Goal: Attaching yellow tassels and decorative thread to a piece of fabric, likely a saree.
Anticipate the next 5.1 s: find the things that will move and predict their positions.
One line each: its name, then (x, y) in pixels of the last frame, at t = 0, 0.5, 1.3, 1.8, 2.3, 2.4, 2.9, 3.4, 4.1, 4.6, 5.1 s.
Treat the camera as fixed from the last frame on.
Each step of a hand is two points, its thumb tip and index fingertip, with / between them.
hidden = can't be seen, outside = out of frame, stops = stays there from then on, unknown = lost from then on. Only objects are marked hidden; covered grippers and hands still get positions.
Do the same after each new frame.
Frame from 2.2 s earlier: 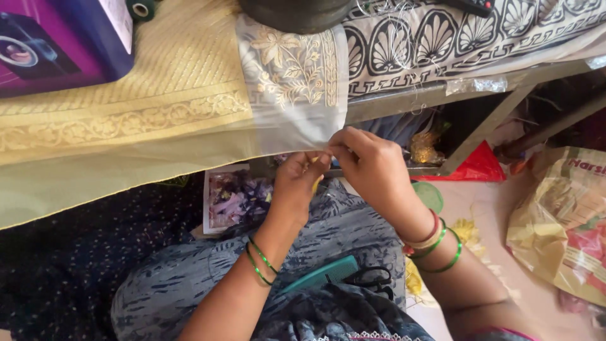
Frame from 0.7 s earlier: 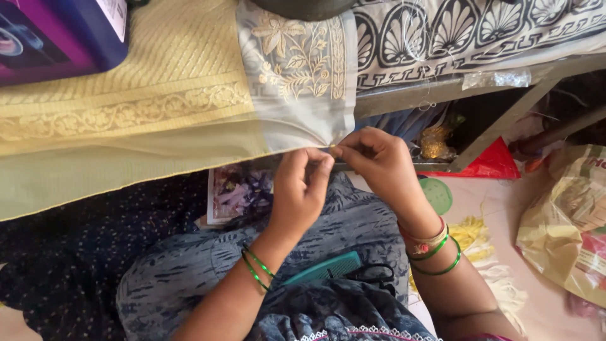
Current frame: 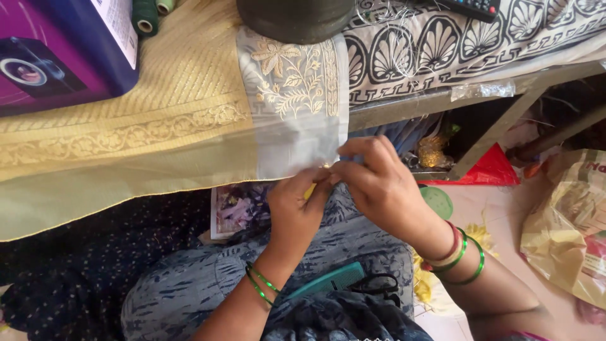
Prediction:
yellow thread tassel: (312, 188) (326, 188) (333, 188) (331, 181) (333, 192) (334, 190) (329, 188) (325, 181) (326, 172) (324, 186) (330, 190)
left hand: (332, 176)/(330, 173) (322, 173)/(317, 175) (326, 179)/(326, 176) (342, 195)/(337, 186) (322, 183)/(329, 172) (323, 189)/(329, 177) (315, 163)/(309, 165) (318, 164)/(316, 168) (329, 183)/(313, 168) (315, 177)/(331, 151) (327, 163)/(323, 161)
right hand: (349, 176)/(338, 169) (338, 172)/(324, 160) (343, 158)/(343, 157) (341, 181)/(343, 176) (353, 177)/(352, 169) (354, 177)/(350, 168) (359, 175)/(346, 170) (356, 174)/(356, 154) (362, 160)/(365, 149) (363, 168)/(359, 162) (370, 174)/(348, 168)

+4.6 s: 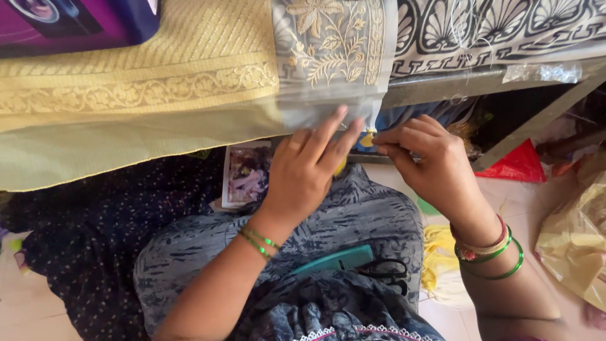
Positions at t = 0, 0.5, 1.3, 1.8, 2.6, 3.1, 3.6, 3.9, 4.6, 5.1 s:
yellow thread tassel: (341, 165) (347, 169) (341, 167) (337, 165) (345, 164) (340, 176) (349, 163) (354, 146) (347, 156) (342, 150)
black-handled scissors: (377, 269) (377, 269) (377, 269) (377, 269) (377, 269) (377, 269) (377, 269) (377, 269) (379, 280) (422, 201)
left hand: (332, 155)/(353, 127) (347, 140)/(343, 138) (360, 154)/(357, 148) (330, 149)/(329, 149) (349, 152)/(344, 148) (353, 154)/(349, 150) (340, 139)/(338, 141) (350, 156)/(346, 154) (350, 149)/(348, 149) (340, 125)/(338, 127)
right hand: (385, 149)/(381, 142) (392, 156)/(369, 147) (373, 144)/(371, 136) (348, 158)/(335, 141) (366, 151)/(363, 145) (363, 157)/(367, 150) (376, 148)/(381, 150) (371, 174)/(369, 168) (420, 299)/(408, 284) (440, 254)/(440, 245)

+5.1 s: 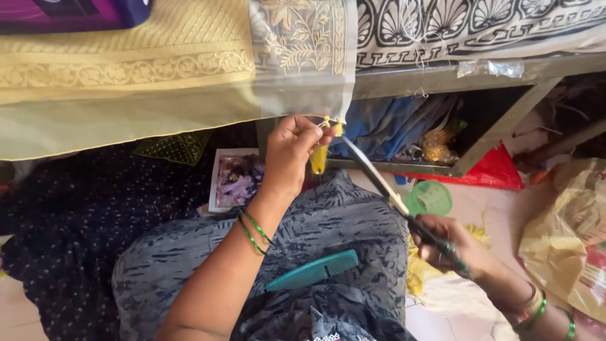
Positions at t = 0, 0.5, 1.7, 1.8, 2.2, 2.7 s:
yellow thread tassel: (320, 153) (315, 156) (304, 165) (304, 167) (292, 169) (311, 161)
black-handled scissors: (398, 204) (383, 187) (444, 161) (446, 159) (445, 159) (444, 170)
left hand: (319, 129)/(317, 132) (311, 136)/(312, 135) (351, 134)/(352, 134) (349, 134)/(349, 135) (345, 138)/(344, 142) (332, 122)/(337, 123)
right hand: (416, 255)/(417, 248) (404, 233)/(411, 228) (478, 205)/(481, 174) (482, 204)/(484, 175) (482, 204)/(481, 171) (481, 209)/(484, 174)

